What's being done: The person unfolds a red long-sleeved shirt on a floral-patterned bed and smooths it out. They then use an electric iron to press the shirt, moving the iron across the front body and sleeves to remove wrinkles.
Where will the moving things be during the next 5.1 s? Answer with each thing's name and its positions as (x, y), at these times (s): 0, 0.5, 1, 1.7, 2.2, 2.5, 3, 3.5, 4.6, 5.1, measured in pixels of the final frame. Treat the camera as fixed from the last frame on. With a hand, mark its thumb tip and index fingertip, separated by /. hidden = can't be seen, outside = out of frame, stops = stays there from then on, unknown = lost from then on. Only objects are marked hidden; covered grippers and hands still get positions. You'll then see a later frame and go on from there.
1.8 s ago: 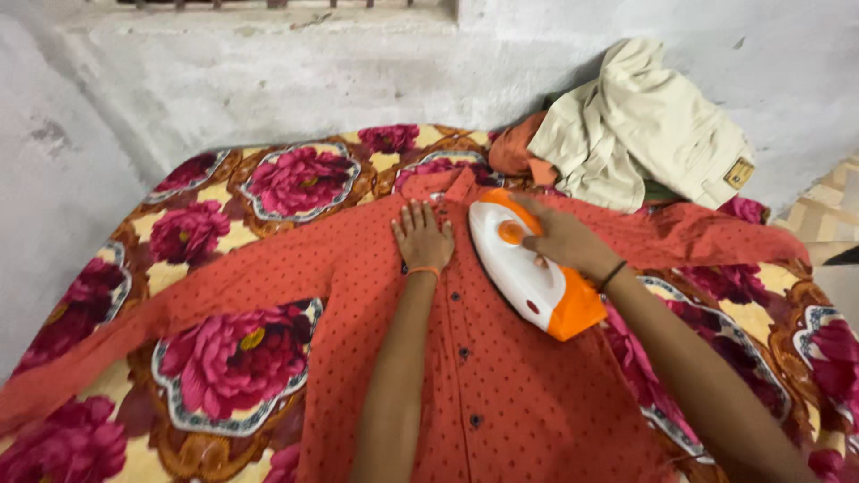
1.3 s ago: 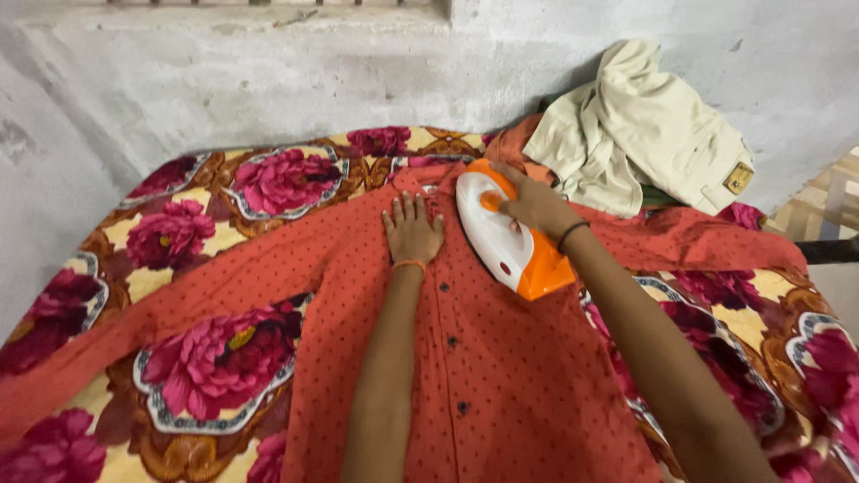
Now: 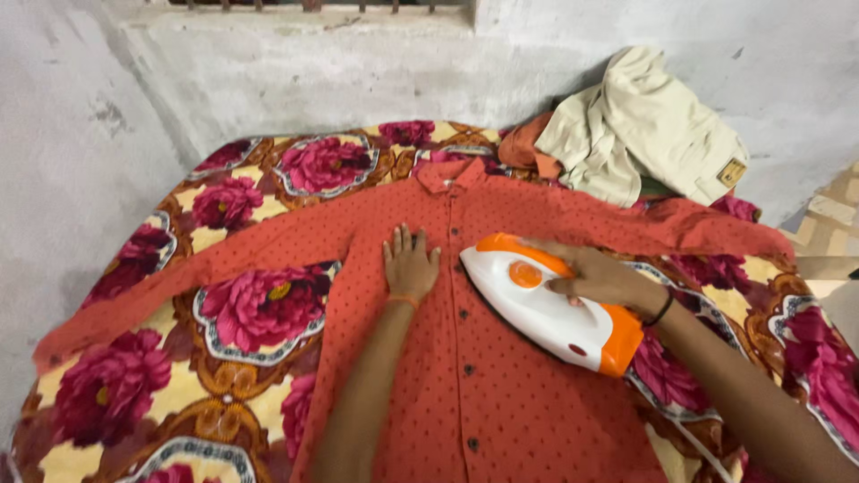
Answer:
orange and white electric iron: (553, 302) (526, 240) (535, 297) (529, 285) (524, 277) (536, 273) (536, 265) (536, 295) (555, 363) (539, 326)
left hand: (438, 250)/(419, 228) (431, 243)/(403, 222) (431, 250)/(393, 230) (432, 254)/(395, 234) (431, 254)/(396, 234) (432, 253)/(396, 232) (430, 255)/(396, 233) (431, 253)/(395, 232) (462, 272)/(451, 247) (462, 273)/(450, 248)
right hand: (549, 289)/(521, 239) (516, 223)/(509, 175) (529, 282)/(512, 231) (525, 270)/(512, 221) (518, 257)/(514, 212) (530, 252)/(521, 204) (531, 246)/(525, 198) (533, 283)/(511, 228) (544, 347)/(525, 283) (525, 306)/(517, 249)

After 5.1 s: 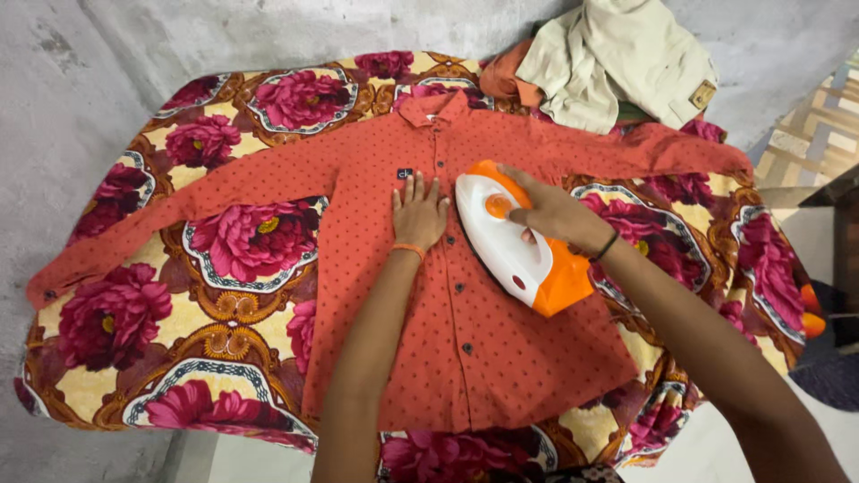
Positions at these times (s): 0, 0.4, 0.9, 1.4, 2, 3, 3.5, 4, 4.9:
orange and white electric iron: (521, 237) (521, 238) (517, 241) (522, 271) (567, 244) (557, 250) (549, 236) (538, 228) (507, 192)
left hand: (446, 200)/(433, 177) (446, 202)/(433, 178) (443, 205)/(431, 182) (446, 212)/(433, 190) stops
right hand: (509, 218)/(501, 165) (508, 223)/(500, 169) (507, 224)/(500, 170) (508, 244)/(502, 185) (555, 215)/(560, 167) (545, 232)/(536, 176) (542, 217)/(531, 166) (532, 211)/(520, 156) (495, 167)/(491, 118)

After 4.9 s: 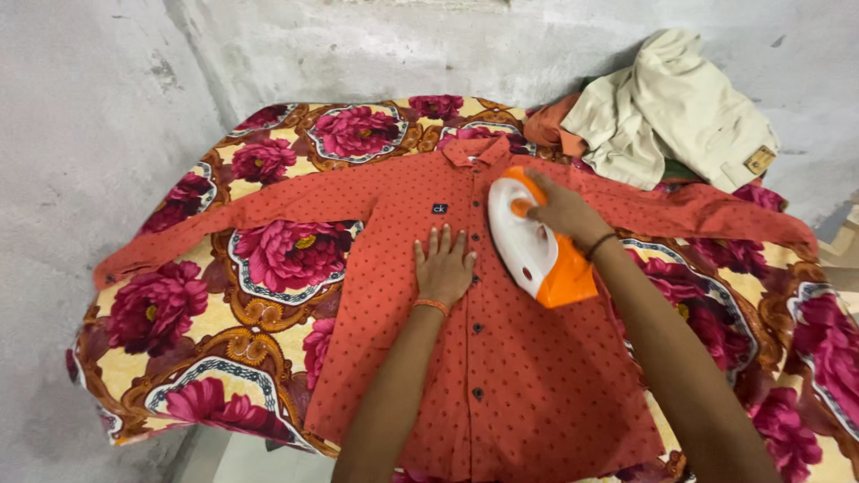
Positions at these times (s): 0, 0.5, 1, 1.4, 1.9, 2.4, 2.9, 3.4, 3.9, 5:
orange and white electric iron: (537, 239) (550, 260) (537, 226) (536, 224) (537, 213) (557, 197) (578, 242) (561, 270) (536, 209) (547, 260)
left hand: (473, 253)/(460, 230) (476, 256)/(463, 232) (473, 253)/(460, 228) (473, 252)/(459, 229) (479, 236)/(458, 219) (481, 236)/(459, 213) (482, 234)/(462, 211) (478, 238)/(470, 214) stops
right hand: (527, 213)/(528, 166) (545, 249)/(531, 194) (530, 210)/(523, 163) (529, 205)/(526, 159) (528, 191)/(526, 148) (549, 172)/(564, 135) (571, 215)/(584, 170) (558, 254)/(543, 200) (530, 186)/(534, 145) (538, 242)/(530, 190)

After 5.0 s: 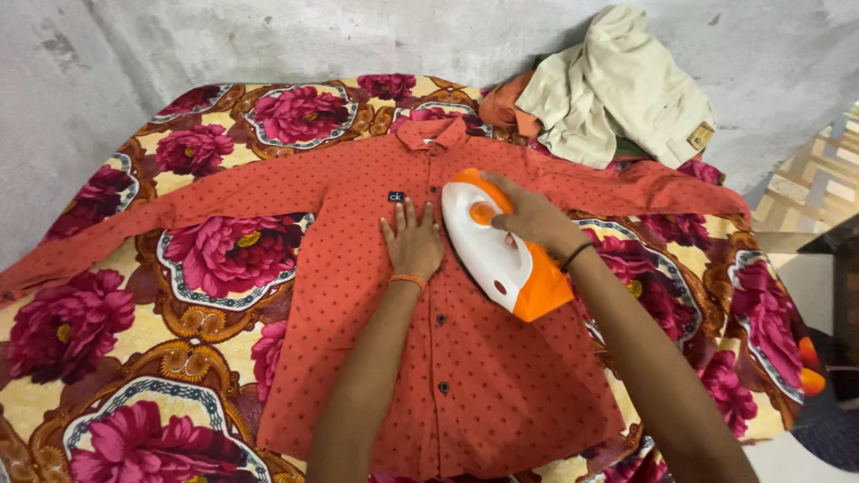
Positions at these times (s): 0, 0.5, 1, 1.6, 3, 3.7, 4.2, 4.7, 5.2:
orange and white electric iron: (505, 244) (490, 198) (510, 192) (536, 262) (507, 248) (494, 230) (515, 286) (490, 234) (506, 276)
left hand: (435, 226)/(426, 202) (437, 224)/(426, 200) (436, 226)/(425, 203) (442, 225)/(430, 202) (440, 228)/(429, 204) (441, 226)/(430, 203) (442, 227)/(430, 206) (441, 230)/(428, 207) (448, 263)/(438, 237)
right hand: (495, 227)/(485, 174) (482, 173)/(485, 130) (499, 164)/(512, 125) (530, 244)/(525, 190) (495, 229)/(484, 175) (482, 204)/(489, 158) (501, 262)/(498, 206) (477, 204)/(485, 161) (489, 250)/(492, 200)

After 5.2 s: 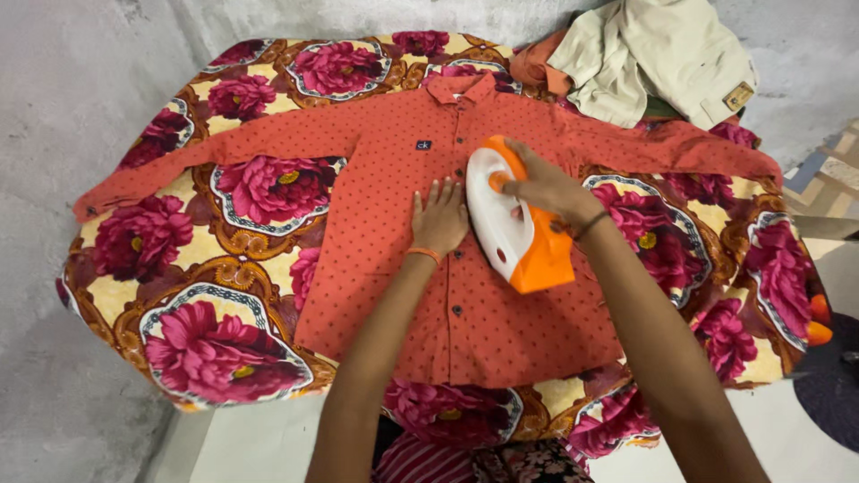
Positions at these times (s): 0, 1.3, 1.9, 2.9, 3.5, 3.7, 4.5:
orange and white electric iron: (515, 215) (514, 223) (531, 285) (589, 308) (576, 211) (572, 211) (544, 212)
left hand: (463, 207)/(456, 182) (460, 209)/(452, 184) (463, 208)/(456, 184) (468, 200)/(451, 175) (471, 197)/(451, 174) (468, 194)/(450, 175) (454, 223)/(444, 195)
right hand: (501, 188)/(509, 143) (503, 193)/(509, 149) (521, 256)/(524, 206) (579, 293)/(571, 235) (574, 185)/(584, 163) (561, 185)/(575, 172) (535, 184)/(544, 173)

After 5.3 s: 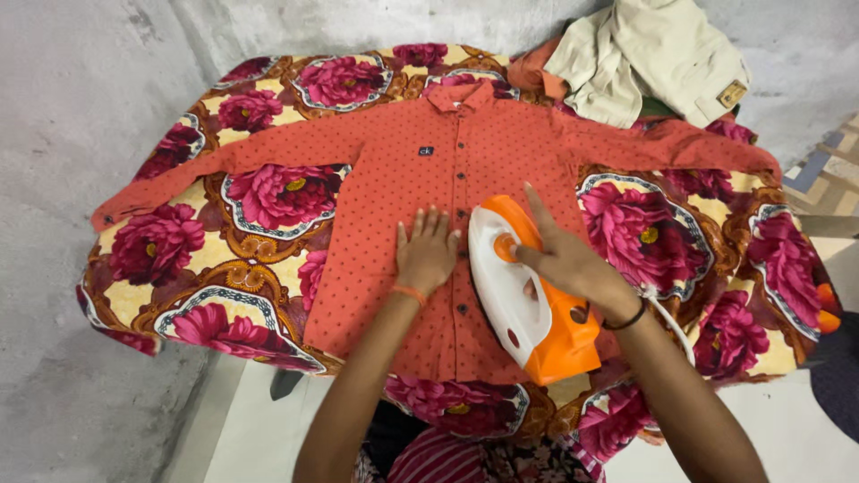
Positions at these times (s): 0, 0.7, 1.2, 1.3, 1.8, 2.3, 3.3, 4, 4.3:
orange and white electric iron: (529, 288) (525, 322) (524, 280) (538, 304) (579, 231) (560, 239) (519, 172) (520, 157) (520, 134)
left hand: (455, 233)/(442, 209) (461, 250)/(451, 223) (461, 252)/(451, 224) (461, 253)/(450, 225) (467, 247)/(454, 222) (480, 187)/(462, 162) (468, 188)/(454, 165) stops
right hand: (521, 257)/(538, 195) (516, 295)/(522, 241) (513, 239)/(515, 188) (524, 260)/(524, 204) (570, 192)/(576, 152) (555, 206)/(546, 163) (511, 144)/(511, 103) (512, 134)/(506, 91) (512, 109)/(512, 69)

